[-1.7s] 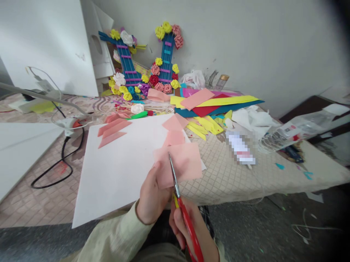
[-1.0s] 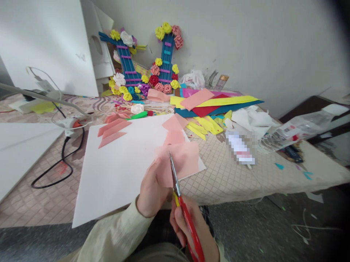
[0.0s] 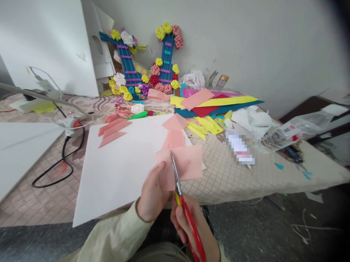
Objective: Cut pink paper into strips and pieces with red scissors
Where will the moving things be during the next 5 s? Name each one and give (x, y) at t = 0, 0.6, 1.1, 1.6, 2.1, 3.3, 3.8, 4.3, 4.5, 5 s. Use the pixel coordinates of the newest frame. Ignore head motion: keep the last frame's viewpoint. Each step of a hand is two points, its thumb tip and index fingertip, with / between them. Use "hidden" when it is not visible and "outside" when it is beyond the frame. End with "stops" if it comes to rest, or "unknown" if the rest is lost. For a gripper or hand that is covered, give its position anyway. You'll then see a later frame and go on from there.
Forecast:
red and yellow scissors: (182, 198) (181, 197) (181, 198) (180, 197) (179, 187) (193, 127) (203, 119) (204, 123) stops
small pink paper strip: (167, 169) (167, 169) (167, 170) (167, 170) (165, 165) (152, 169) (113, 139) (156, 101) (159, 93) (159, 95)
left hand: (166, 160)/(175, 157) (164, 158)/(170, 145) (165, 162)/(176, 155) (165, 163)/(176, 159) (160, 157)/(168, 149) (150, 157)/(162, 153) (120, 123)/(128, 131) (160, 98)/(156, 106) (164, 91)/(162, 93) (162, 100)/(161, 97)
right hand: (176, 202)/(176, 221) (177, 203)/(175, 215) (177, 204)/(176, 216) (176, 200)/(175, 216) (179, 183)/(171, 202) (183, 137)/(187, 134) (193, 120)/(194, 127) (194, 124)/(196, 129) (194, 124)/(197, 129) (196, 123)/(196, 128)

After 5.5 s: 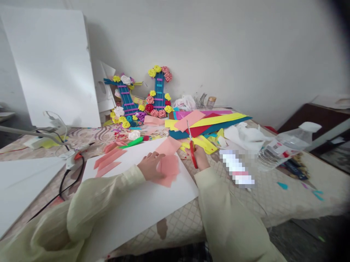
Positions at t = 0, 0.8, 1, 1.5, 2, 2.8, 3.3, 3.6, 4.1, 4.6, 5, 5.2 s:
red and yellow scissors: (192, 147) (193, 150) (200, 156) (206, 170) (210, 169) stops
stack of pink paper rectangles: (168, 170) (154, 184) (152, 185) (155, 184) (157, 172) (156, 164) (156, 161) (155, 161) (154, 162) (152, 162) stops
left hand: (165, 176)/(165, 157) (148, 188)/(156, 170) (145, 187)/(152, 174) (148, 182)/(161, 163) (146, 173)/(165, 155) (149, 169)/(158, 149) (152, 168)/(154, 148) (154, 168)/(153, 156) (158, 169)/(160, 161) (155, 166)/(162, 162) (153, 164)/(156, 166) (151, 164)/(157, 162)
right hand: (186, 147)/(187, 151) (191, 152)/(195, 154) (201, 160)/(203, 159) (205, 170)/(207, 164) (165, 174)/(159, 160) (162, 165)/(163, 159) (162, 162)/(165, 156) (158, 165)/(161, 159) (155, 163)/(158, 151) (160, 167)/(159, 161) (160, 166)/(162, 165) (158, 163)/(162, 165)

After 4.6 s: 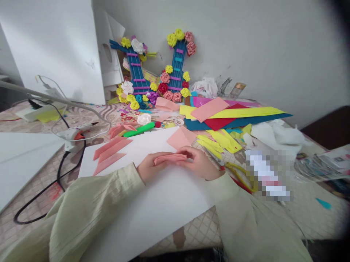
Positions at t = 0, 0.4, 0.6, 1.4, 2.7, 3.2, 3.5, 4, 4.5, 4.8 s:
stack of pink paper rectangles: (171, 158) (169, 159) (167, 159) (166, 157) (166, 159) (165, 160) (165, 158) (162, 154) stops
left hand: (174, 162)/(183, 159) (170, 159)/(173, 162) (169, 159)/(174, 156) (167, 158)/(170, 155) (171, 162)/(166, 164) (171, 163)/(169, 162) (169, 161)/(169, 156) (164, 155)/(165, 153) (159, 155)/(155, 143) (160, 155)/(163, 155)
right hand: (178, 163)/(177, 156) (178, 162)/(180, 160) (177, 159)/(181, 161) (181, 152)/(182, 157) (285, 153)/(272, 153) (267, 172)/(264, 173) (192, 149)/(190, 142) (172, 147)/(173, 149) (174, 147)/(175, 150) (170, 153)/(172, 152)

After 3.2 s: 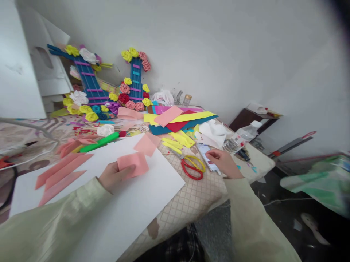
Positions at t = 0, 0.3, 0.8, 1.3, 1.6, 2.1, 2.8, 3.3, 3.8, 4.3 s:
left hand: (138, 166)/(137, 167) (135, 164)/(137, 161) (132, 162)/(132, 160) (127, 162)/(121, 152) (127, 163)/(131, 162) (130, 160)/(132, 163) (129, 158)/(128, 168) (133, 159)/(133, 164) (127, 155)/(132, 163) (133, 162)/(133, 167)
right hand: (206, 156)/(205, 157) (155, 151)/(154, 146) (138, 153)/(140, 155) (140, 152)/(141, 155) (136, 158)/(139, 158) (139, 157)/(142, 158) (133, 165)/(145, 161) (136, 158)/(140, 161) (133, 160)/(136, 161) (134, 161)/(137, 161)

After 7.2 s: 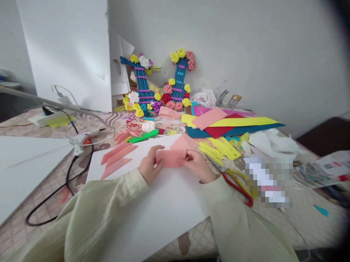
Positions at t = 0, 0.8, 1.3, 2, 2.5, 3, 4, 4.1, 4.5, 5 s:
stack of pink paper rectangles: (171, 159) (171, 158) (170, 157) (169, 157) (182, 155) hidden hidden hidden (216, 147) (216, 147)
large folded pink paper sheet: (209, 118) (209, 118) (209, 118) (209, 118) (209, 118) (209, 118) (209, 116) (209, 116) (216, 108) (278, 76)
left hand: (164, 162)/(164, 148) (166, 161)/(165, 153) (167, 160)/(167, 152) (169, 159)/(169, 159) (169, 158)/(166, 158) (171, 164)/(170, 161) (171, 166)/(173, 164) stops
right hand: (179, 160)/(180, 161) (177, 160)/(178, 153) (180, 165)/(175, 149) (173, 161)/(172, 157) (183, 154)/(184, 157) unknown

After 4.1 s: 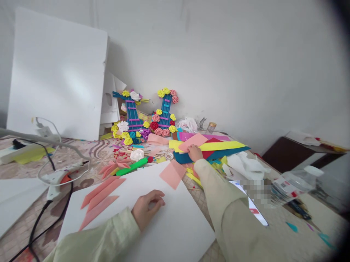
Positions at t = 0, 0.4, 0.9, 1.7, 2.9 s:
large folded pink paper sheet: (193, 143) (198, 137) (236, 123) (182, 224) outside
left hand: (162, 201)/(163, 198) (162, 201)/(164, 199) (162, 200)/(163, 198) (169, 204)/(168, 191) (159, 243)/(162, 236)
right hand: (186, 151)/(187, 148) (198, 134)/(199, 134) (250, 104)/(247, 105) (197, 179)/(195, 177) (184, 210)/(193, 215)

